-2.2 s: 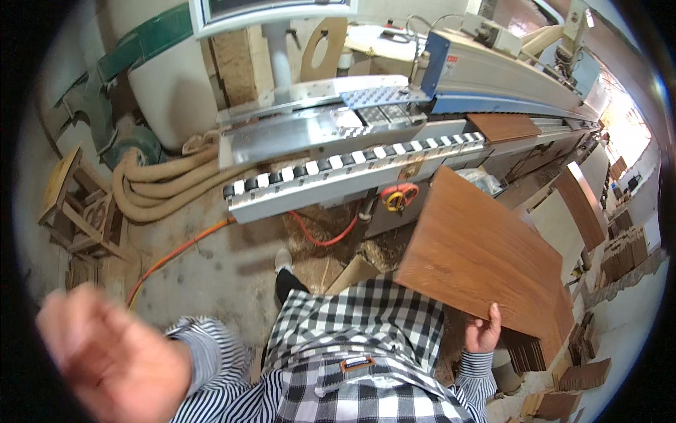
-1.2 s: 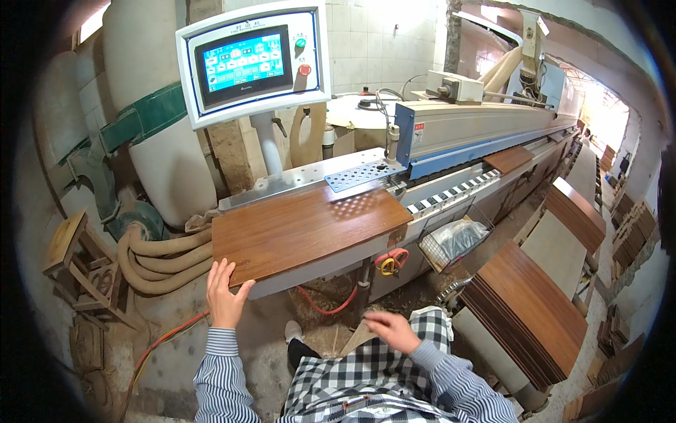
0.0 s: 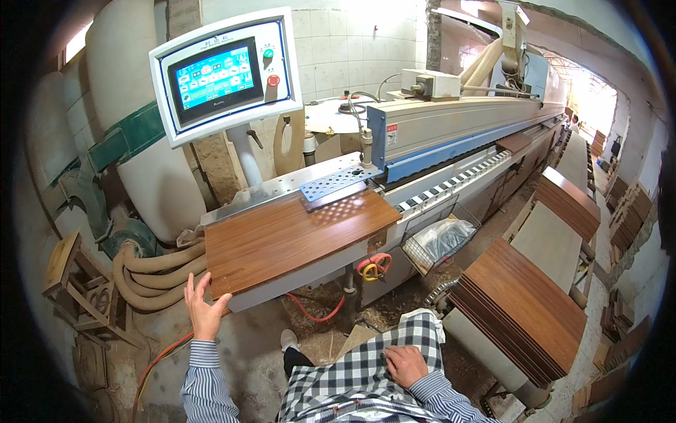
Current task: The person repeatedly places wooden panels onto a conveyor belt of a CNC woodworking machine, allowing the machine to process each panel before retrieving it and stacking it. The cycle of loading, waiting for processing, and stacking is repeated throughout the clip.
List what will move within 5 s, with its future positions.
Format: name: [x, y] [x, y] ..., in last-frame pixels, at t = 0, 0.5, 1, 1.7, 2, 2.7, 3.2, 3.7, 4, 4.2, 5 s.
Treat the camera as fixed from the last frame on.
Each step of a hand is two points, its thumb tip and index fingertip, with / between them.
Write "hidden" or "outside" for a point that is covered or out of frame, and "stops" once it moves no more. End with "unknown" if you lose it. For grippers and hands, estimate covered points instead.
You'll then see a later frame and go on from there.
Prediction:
brown wooden panel: [301, 238] [328, 229] [446, 183] stops
brown wooden panel: [528, 297] [528, 297] [533, 300] [530, 301] [504, 313] [415, 292] [273, 263] [260, 242] [266, 242] [270, 241] [276, 242]
left hand: [226, 298]/[205, 276] [257, 284]/[240, 263] [260, 279]/[251, 261] [259, 278]/[252, 261] [260, 278]/[251, 262] [323, 350]/[307, 308] [240, 327]/[219, 306] [233, 297]/[215, 277] [220, 301]/[202, 283] [217, 303]/[202, 285] [220, 301]/[201, 279]
right hand: [388, 361]/[387, 352] [391, 358]/[389, 350] [464, 287]/[461, 269] [519, 322]/[511, 328] [497, 347]/[488, 347] [462, 334]/[458, 328] [340, 282]/[329, 281] [397, 357]/[396, 349] stops

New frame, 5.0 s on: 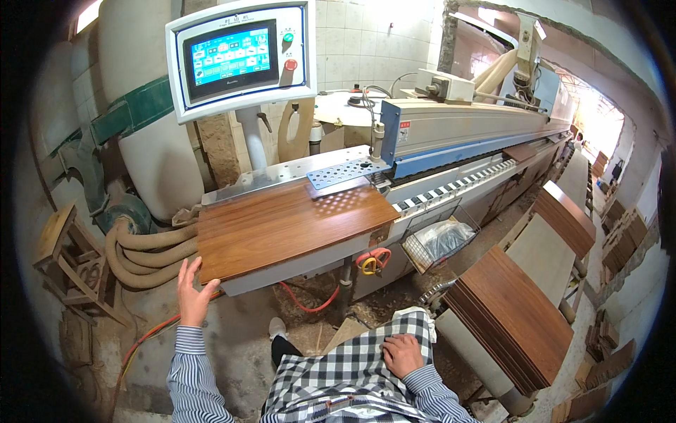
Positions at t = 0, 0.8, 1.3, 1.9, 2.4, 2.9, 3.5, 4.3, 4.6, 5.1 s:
brown wooden panel: [297, 224] [531, 157] stops
brown wooden panel: [520, 308] [523, 307] [514, 304] [488, 322] [470, 315] [323, 270] [270, 232] [302, 234] [308, 233] [331, 225]
left hand: [215, 284]/[197, 260] [267, 268]/[257, 246] [264, 265]/[256, 248] [263, 265]/[255, 249] [268, 279]/[258, 256] [264, 333]/[245, 308] [228, 279]/[213, 261] [211, 283]/[198, 265] [211, 283]/[198, 265] [223, 280]/[205, 256]
right hand: [385, 351]/[385, 345] [460, 287]/[461, 270] [455, 338]/[457, 334] [489, 347]/[481, 347] [496, 353]/[493, 347] [360, 295]/[356, 289] [380, 325]/[378, 315] [385, 353]/[382, 343] stops

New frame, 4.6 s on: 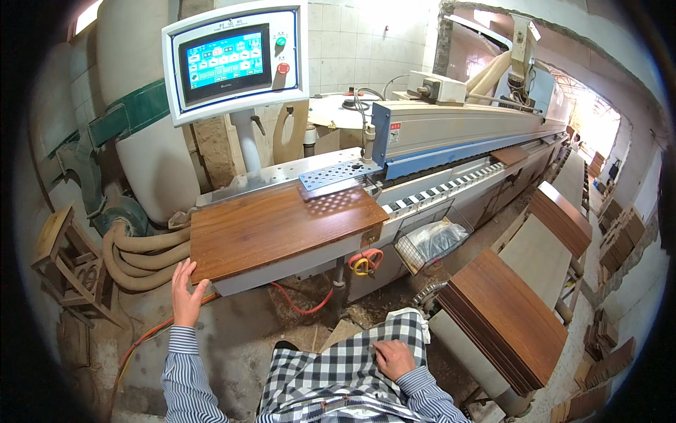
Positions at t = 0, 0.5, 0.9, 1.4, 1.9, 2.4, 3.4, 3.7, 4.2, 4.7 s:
brown wooden panel: [287, 227] [307, 218] [461, 164] stops
brown wooden panel: [512, 312] [512, 312] [512, 312] [516, 307] [511, 312] [502, 314] [360, 274] [288, 251] [278, 227] [281, 226]
left hand: [205, 283]/[192, 265] [217, 280]/[199, 257] [257, 269]/[242, 245] [254, 265]/[245, 248] [255, 266]/[247, 250] [255, 265]/[246, 250] [292, 340]/[275, 306] [232, 315]/[210, 294] [220, 280]/[203, 262] [202, 284]/[190, 267]
right hand: [378, 354]/[375, 344] [377, 352]/[375, 344] [440, 303]/[439, 289] [457, 287]/[455, 273] [450, 330]/[452, 319] [488, 337]/[479, 343] [392, 317]/[387, 311] [323, 282]/[314, 278] [381, 346]/[385, 333] [384, 349]/[386, 339]

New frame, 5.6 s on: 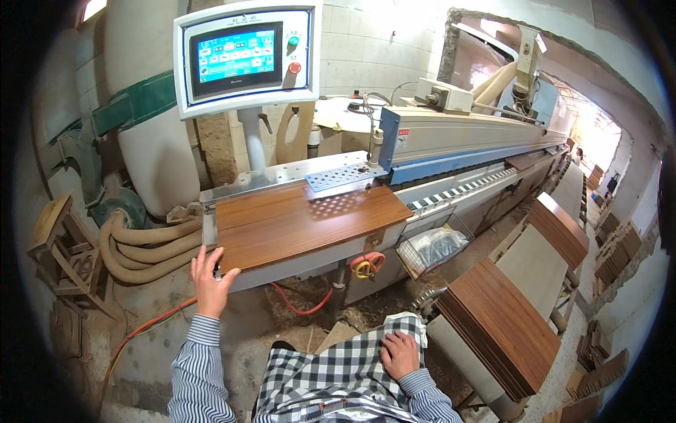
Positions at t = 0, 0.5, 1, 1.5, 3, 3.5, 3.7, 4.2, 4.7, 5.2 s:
brown wooden panel: [313, 220] [489, 173] [489, 173] [489, 173] [489, 173] [489, 173] [489, 173] [489, 173] [489, 173] hidden
brown wooden panel: [507, 318] [507, 318] [507, 319] [503, 321] [362, 288] [264, 236] [271, 228] [290, 227] [303, 224] [444, 196]
left hand: [234, 273]/[218, 251] [259, 266]/[251, 247] [258, 266]/[251, 248] [258, 265]/[251, 248] [298, 356]/[281, 321] [220, 289]/[203, 268] [221, 277]/[205, 256] [205, 281]/[191, 260] [213, 279]/[195, 254] [257, 267]/[243, 243]
right hand: [383, 351]/[385, 342] [440, 304]/[442, 287] [448, 326]/[449, 314] [491, 339]/[481, 345] [403, 321]/[400, 317] [342, 278]/[334, 268] [371, 322]/[370, 324] [384, 348]/[388, 337] [384, 348]/[387, 337] [409, 330]/[410, 317]

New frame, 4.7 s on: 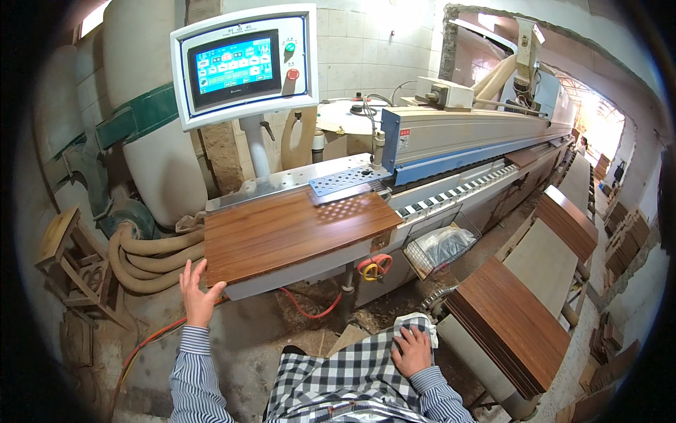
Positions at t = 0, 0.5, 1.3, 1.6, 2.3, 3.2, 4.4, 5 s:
brown wooden panel: [301, 231] [444, 196] stops
brown wooden panel: [514, 317] [514, 317] [521, 315] [517, 318] [480, 321] [282, 232] [299, 232] [312, 228]
left hand: [221, 286]/[203, 262] [265, 273]/[250, 250] [256, 270]/[251, 251] [258, 271]/[252, 253] [285, 301]/[271, 272] [232, 288]/[212, 270] [218, 290]/[200, 267] [239, 283]/[218, 258]
right hand: [394, 349]/[397, 339] [419, 330]/[420, 318] [464, 341]/[467, 335] [506, 350]/[498, 356] [503, 362]/[499, 358] [358, 284]/[349, 276] [389, 350]/[390, 343] [389, 350]/[389, 343]

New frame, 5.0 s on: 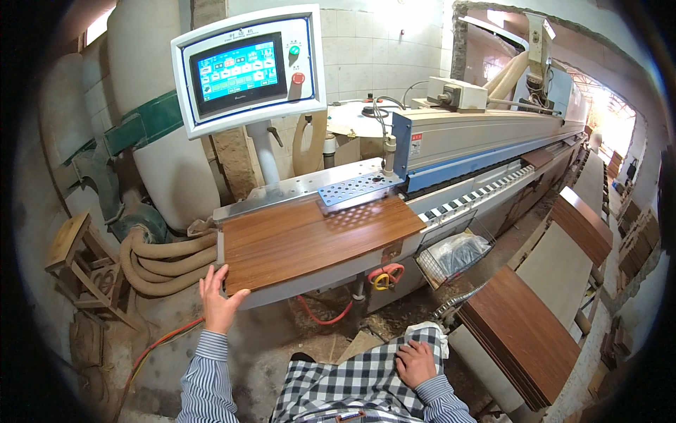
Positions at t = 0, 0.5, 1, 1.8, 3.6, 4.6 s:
brown wooden panel: [320, 239] [364, 227] stops
brown wooden panel: [525, 327] [525, 327] [526, 329] [511, 336] [305, 246] [324, 241]
left hand: [246, 293]/[225, 268] [286, 282]/[273, 258] [284, 281]/[275, 259] [285, 280]/[276, 260] [226, 291]/[211, 269] [227, 287]/[214, 265]
right hand: [398, 360]/[398, 353] [455, 323]/[458, 304] [471, 329]/[471, 316] [507, 368]/[498, 370] [399, 391]/[398, 376] outside

